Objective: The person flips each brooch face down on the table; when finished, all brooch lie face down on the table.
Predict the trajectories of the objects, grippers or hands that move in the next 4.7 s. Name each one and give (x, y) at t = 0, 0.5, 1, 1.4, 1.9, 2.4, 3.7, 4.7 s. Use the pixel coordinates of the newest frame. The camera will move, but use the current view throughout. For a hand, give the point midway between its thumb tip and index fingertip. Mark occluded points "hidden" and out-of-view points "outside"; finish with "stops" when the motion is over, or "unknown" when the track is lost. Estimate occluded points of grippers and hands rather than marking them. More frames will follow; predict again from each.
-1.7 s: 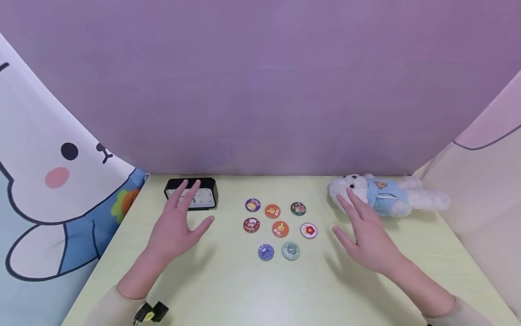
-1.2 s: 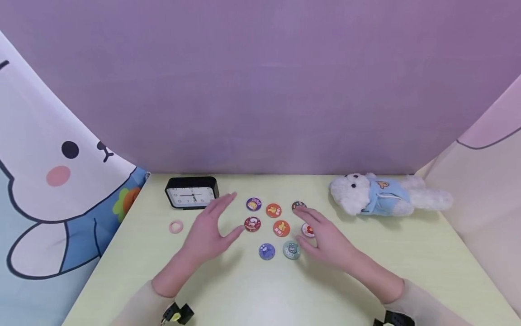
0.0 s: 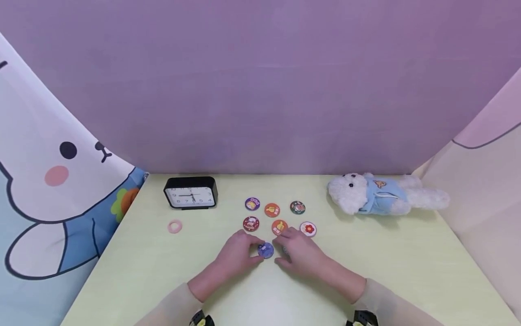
blue round brooch: (265, 250) (268, 252) (271, 236) (270, 233) (270, 238) (269, 245) (267, 252) (267, 252)
pale teal round brooch: (289, 250) (289, 250) (289, 250) (289, 250) hidden hidden (290, 249) (290, 240)
left hand: (263, 253) (267, 254) (266, 237) (267, 236) (267, 240) (267, 248) (272, 252) (286, 234)
right hand: (272, 254) (269, 256) (273, 243) (273, 235) (272, 240) (269, 248) (292, 250) (292, 245)

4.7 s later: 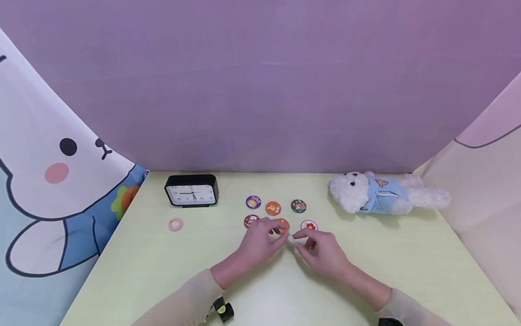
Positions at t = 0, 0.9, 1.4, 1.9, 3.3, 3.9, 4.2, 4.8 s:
pale teal round brooch: (291, 238) (292, 227) (294, 233) (294, 242) (292, 250) stops
white brooch with red flower: (309, 226) (309, 226) (309, 226) (309, 226) (309, 226) (310, 228) (312, 229) (312, 215)
left hand: (287, 233) (288, 228) (289, 234) (290, 243) (290, 251) (304, 229) (307, 232) (308, 214)
right hand: (293, 244) (298, 227) (297, 234) (296, 245) (295, 251) (315, 229) (313, 233) (316, 220)

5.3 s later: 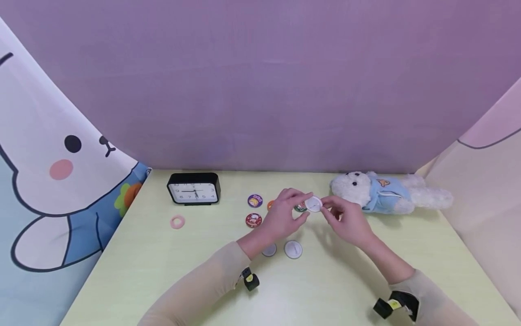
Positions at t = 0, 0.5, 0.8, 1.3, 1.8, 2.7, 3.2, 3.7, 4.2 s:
white brooch with red flower: (313, 204) (314, 206) (314, 210) (314, 216) (312, 223) (310, 231) stops
left hand: (310, 204) (310, 206) (310, 210) (309, 217) (308, 225) (306, 233) (307, 233) (287, 224) (277, 226)
right hand: (319, 207) (319, 202) (315, 211) (314, 218) (311, 226) (310, 232) (312, 234) (302, 226) (288, 227)

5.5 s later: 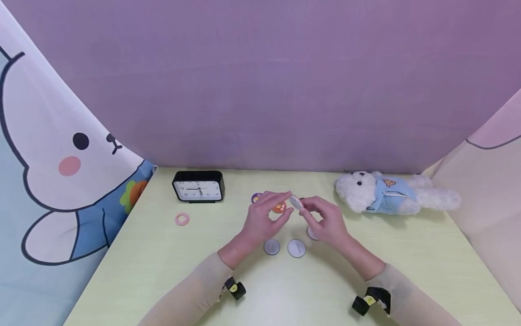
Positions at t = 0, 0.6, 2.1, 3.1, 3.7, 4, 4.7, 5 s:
larger orange round brooch: (296, 202) (295, 205) (289, 225) (286, 229) stops
dark red round brooch: (257, 218) (257, 218) (257, 218) (257, 218) (257, 218) (258, 219) (262, 212) (264, 207)
left hand: (290, 203) (291, 206) (286, 227) (275, 219) (252, 219) (252, 220) (257, 212) (257, 207)
right hand: (298, 208) (298, 205) (289, 227) (285, 222) (265, 221) (261, 222) (264, 216) (265, 212)

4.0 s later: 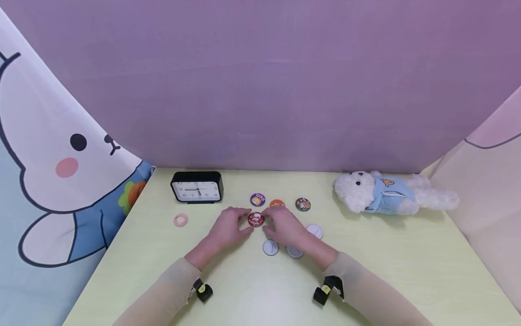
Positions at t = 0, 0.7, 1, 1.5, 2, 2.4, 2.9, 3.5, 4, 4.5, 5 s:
dark red round brooch: (256, 219) (260, 212) (262, 207) (262, 202) (262, 207) (260, 214) (260, 222) stops
left hand: (250, 221) (256, 213) (256, 208) (257, 204) (259, 208) (257, 216) (258, 224) (257, 228) (249, 208) (253, 201) (255, 199)
right hand: (260, 223) (263, 217) (264, 213) (265, 208) (265, 205) (263, 215) (261, 223) (262, 227) (266, 207) (260, 201) (257, 201)

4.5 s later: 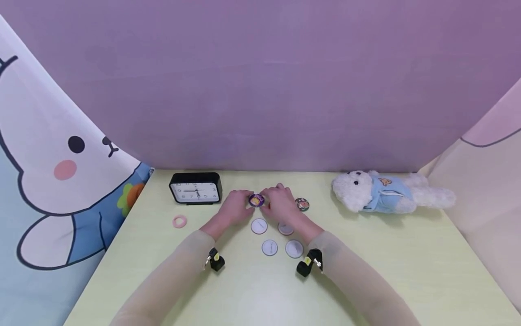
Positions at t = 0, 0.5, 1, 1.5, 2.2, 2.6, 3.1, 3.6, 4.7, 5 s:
purple and yellow round brooch: (256, 200) (256, 200) (257, 189) (260, 183) (260, 190) (258, 195) (256, 201) (255, 204) hidden hidden
left hand: (252, 201) (253, 199) (253, 188) (256, 186) (256, 191) (253, 197) (252, 202) (252, 206) (273, 206) (273, 205)
right hand: (259, 201) (256, 201) (259, 191) (263, 187) (262, 187) (259, 196) (257, 201) (257, 205) (278, 208) (275, 206)

